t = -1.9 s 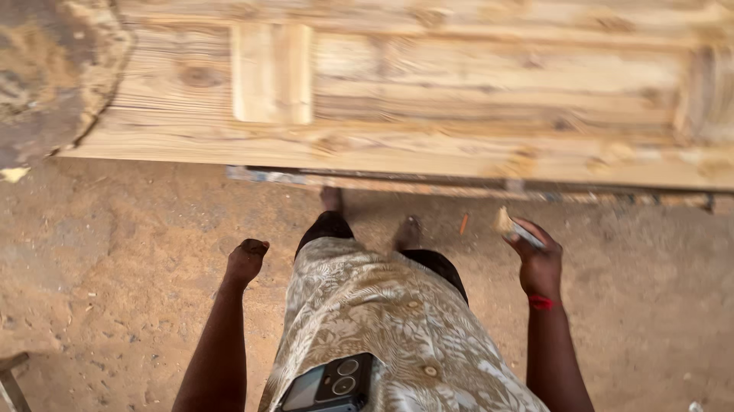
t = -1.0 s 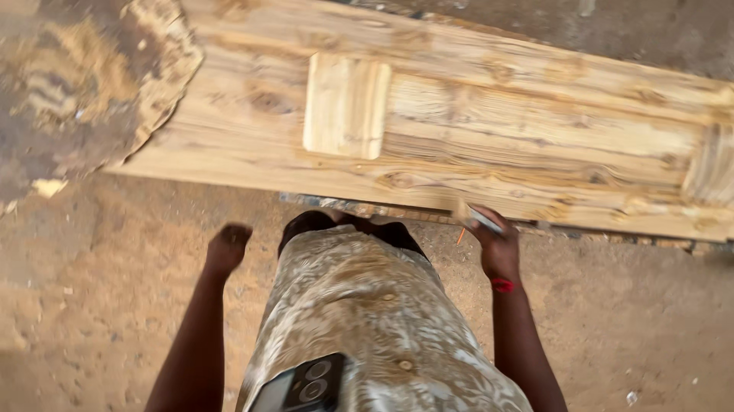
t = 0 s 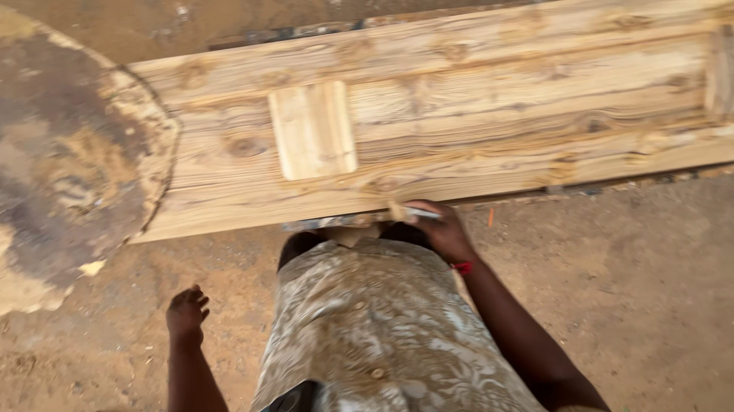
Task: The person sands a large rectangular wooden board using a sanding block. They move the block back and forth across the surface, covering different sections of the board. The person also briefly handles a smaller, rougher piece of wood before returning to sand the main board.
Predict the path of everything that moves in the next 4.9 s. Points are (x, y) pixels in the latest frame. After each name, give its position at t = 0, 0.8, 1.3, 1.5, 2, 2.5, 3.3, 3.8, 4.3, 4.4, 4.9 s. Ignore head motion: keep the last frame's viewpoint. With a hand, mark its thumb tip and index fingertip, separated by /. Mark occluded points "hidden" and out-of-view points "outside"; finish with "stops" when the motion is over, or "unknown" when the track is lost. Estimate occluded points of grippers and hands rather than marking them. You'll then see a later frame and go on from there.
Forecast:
small flat scraper / sanding block: (411, 213) (424, 224) (398, 155) (422, 155) (364, 197) (336, 162) (377, 197) (451, 248) (454, 251) (451, 248) (499, 262)
rough, stained brown wooden slab: (48, 166) (48, 166) (48, 166) (48, 166) (48, 166) (48, 166) (81, 151) (88, 148) (156, 147) (193, 149) (353, 133)
left hand: (194, 284)/(199, 284) (81, 259)/(94, 257) (99, 285)/(119, 278) (139, 302)/(155, 298) (216, 273)/(216, 272) (216, 269)/(218, 269) (82, 268)/(120, 260) (63, 275)/(106, 271) (99, 248)/(130, 271) (127, 240)/(157, 263) (259, 214)/(267, 218)
right hand: (410, 218)/(406, 206) (423, 230)/(423, 215) (412, 163)/(396, 152) (435, 164)/(425, 153) (370, 208)/(355, 192) (344, 185)/(333, 164) (394, 200)/(376, 197) (454, 253)/(449, 240) (457, 258)/(451, 243) (455, 255)/(450, 240) (501, 266)/(501, 251)

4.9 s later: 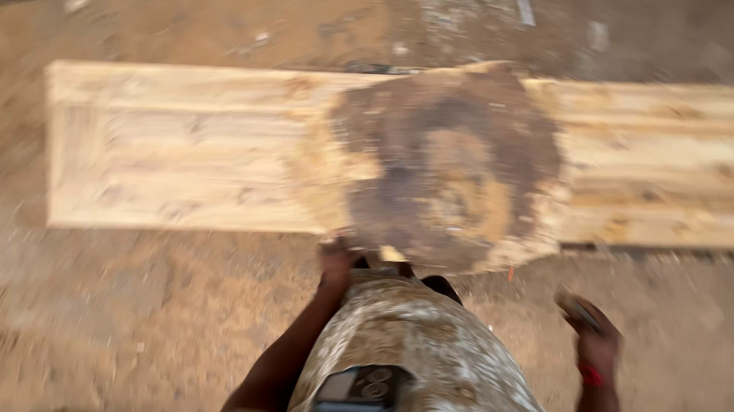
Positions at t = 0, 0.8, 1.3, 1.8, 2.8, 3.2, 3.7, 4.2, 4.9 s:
small flat scraper / sanding block: (576, 309) (575, 293) (594, 267) (641, 239) (627, 237) (621, 236) (626, 222) (630, 224) (640, 228)
rough, stained brown wooden slab: (434, 169) (549, 172) (580, 186) stops
left hand: (329, 235)/(329, 240) (440, 281)/(438, 282) (341, 266)/(341, 262) (407, 264)/(400, 247) (483, 243)/(499, 216) stops
right hand: (578, 313)/(576, 298) (576, 292)/(584, 277) (595, 268)/(598, 256) (654, 239)/(649, 230) (624, 246)/(628, 229) (612, 249)/(624, 225) (632, 230)/(622, 221) (649, 229)/(633, 222) (654, 232)/(635, 224)

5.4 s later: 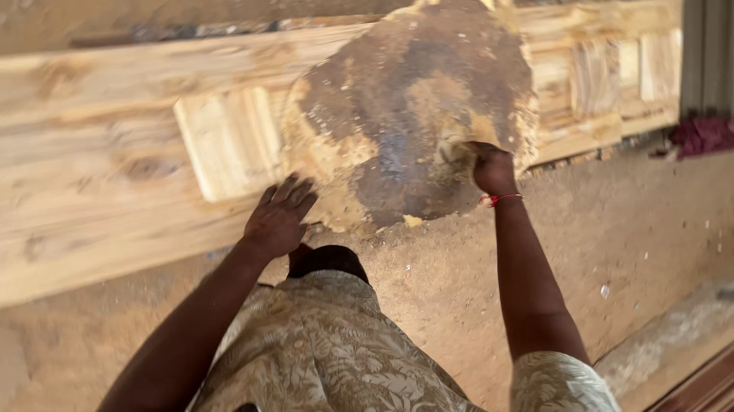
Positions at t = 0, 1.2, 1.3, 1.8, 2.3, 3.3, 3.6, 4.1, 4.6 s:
small flat scraper / sanding block: (463, 151) outside outside outside outside (72, 257) (118, 230) (180, 239) (246, 215)
left hand: (304, 228)/(313, 192) outside outside outside outside outside outside outside outside
right hand: (481, 154)/(465, 144) outside outside outside outside (86, 258)/(64, 248) (143, 251)/(112, 232) (197, 244)/(171, 231) (264, 220)/(242, 210)

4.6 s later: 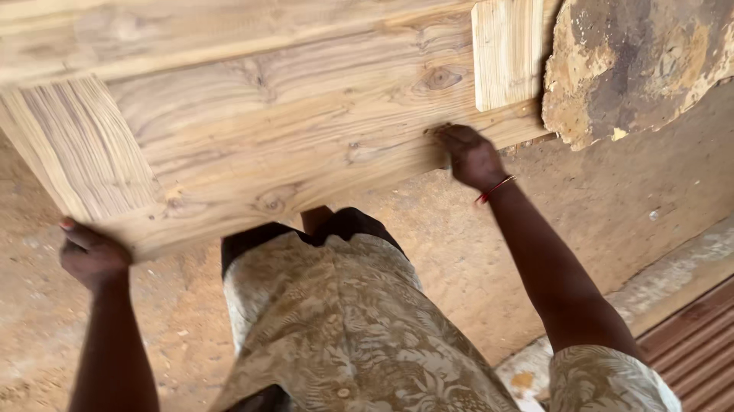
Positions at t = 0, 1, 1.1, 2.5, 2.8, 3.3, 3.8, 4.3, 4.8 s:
small flat scraper / sanding block: (439, 136) (457, 123) (428, 133) (128, 196) (138, 183) (131, 162) (149, 137) (136, 112) (109, 80)
left hand: (67, 229)/(96, 233) (64, 236)/(95, 240) (70, 237)/(96, 239) (62, 222)/(101, 212) (65, 222)/(102, 213) (79, 225)/(108, 230) (76, 229)/(111, 230) (88, 232)/(120, 232) (86, 233)/(117, 230)
right hand: (455, 141)/(437, 132) (465, 124)/(456, 116) (432, 134)/(425, 126) (134, 219)/(123, 192) (163, 191)/(119, 181) (158, 158)/(123, 170) (176, 134)/(153, 151) (172, 111)/(133, 127) (114, 86)/(90, 71)

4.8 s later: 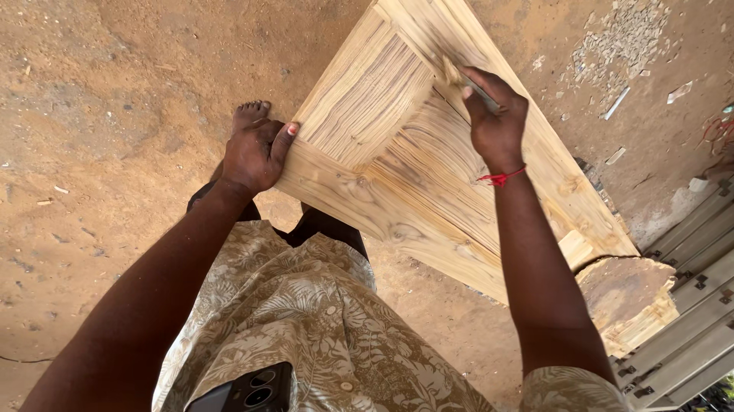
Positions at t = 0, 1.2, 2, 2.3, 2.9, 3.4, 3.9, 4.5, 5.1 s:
small flat scraper / sanding block: (468, 85) (416, 94) (438, 108) (432, 93) (438, 112) (457, 121) (484, 152) (502, 153) (401, 55)
left hand: (293, 127)/(286, 130) (291, 129)/(285, 142) (289, 122)/(284, 136) (288, 123)/(282, 135) (275, 122)/(275, 129) (268, 121)/(265, 136) (263, 119)/(264, 125) (267, 121)/(261, 137) (273, 122)/(271, 132)
right hand: (465, 90)/(465, 67) (427, 113)/(409, 93) (448, 125)/(442, 101) (445, 110)/(436, 90) (447, 132)/(440, 108) (457, 142)/(458, 114) (478, 171)/(480, 144) (498, 160)/(503, 142) (385, 78)/(388, 60)

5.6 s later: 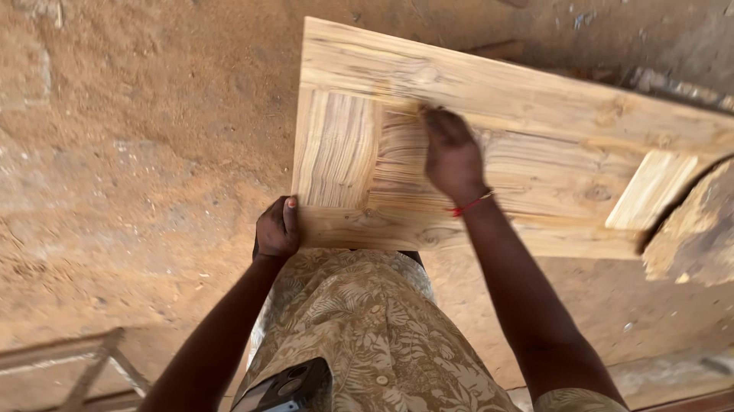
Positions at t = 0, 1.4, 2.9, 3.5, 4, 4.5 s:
small flat scraper / sanding block: (428, 113) (471, 109) (470, 151) (493, 156) (531, 143) (498, 137)
left hand: (289, 199)/(296, 200) (304, 201)/(307, 203) (294, 194)/(291, 188) (284, 200)/(286, 208) (280, 203)/(285, 205) (277, 205)/(280, 203)
right hand: (436, 136)/(426, 113) (472, 121)/(472, 97) (495, 158)/(465, 155) (513, 169)/(501, 152) (529, 165)/(529, 142) (496, 159)/(505, 134)

